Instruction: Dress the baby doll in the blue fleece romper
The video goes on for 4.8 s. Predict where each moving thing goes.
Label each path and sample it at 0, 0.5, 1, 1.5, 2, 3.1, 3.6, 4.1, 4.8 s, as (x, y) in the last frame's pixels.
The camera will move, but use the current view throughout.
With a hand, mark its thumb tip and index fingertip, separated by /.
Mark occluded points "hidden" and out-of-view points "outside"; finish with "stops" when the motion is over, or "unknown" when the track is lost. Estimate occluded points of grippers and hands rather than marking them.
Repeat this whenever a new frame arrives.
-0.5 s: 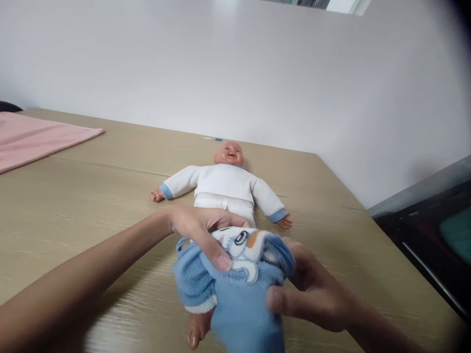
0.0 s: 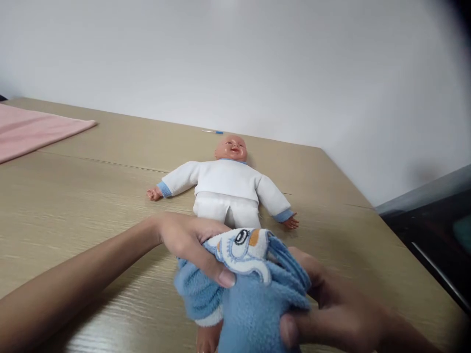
blue fleece romper: (247, 292) (247, 300) (248, 296) (249, 288) (235, 266) (256, 303) (255, 310) (250, 304) (249, 305)
right hand: (280, 339)/(292, 327) outside/(260, 316) (283, 282)/(263, 284) (297, 317)/(244, 282) (254, 268)/(244, 247) unknown

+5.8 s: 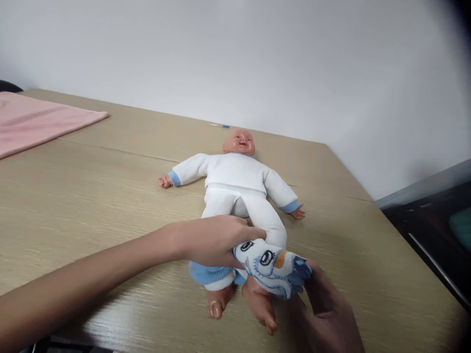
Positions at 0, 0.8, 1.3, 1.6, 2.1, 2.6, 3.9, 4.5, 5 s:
blue fleece romper: (254, 269) (247, 261) (242, 235) (239, 226) (237, 224) (236, 225) (230, 217) (227, 219) (226, 220)
baby doll in white outfit: (236, 190) (236, 190) (236, 190) (236, 190) (236, 190) (234, 175) (231, 183) stops
left hand: (245, 265)/(250, 253) (221, 258)/(222, 242) (219, 215)/(216, 213) (221, 190)/(214, 195) (213, 182)/(209, 188) (221, 187)/(215, 185) (204, 177)/(201, 181) (206, 174)/(202, 184) (199, 174)/(205, 181)
right hand: (281, 283)/(281, 266) (288, 259)/(284, 253) (272, 208)/(270, 210) (261, 195)/(262, 200) (263, 188)/(254, 190) (260, 195)/(264, 203) (264, 194)/(262, 192) (258, 196)/(251, 198) (262, 195)/(258, 197)

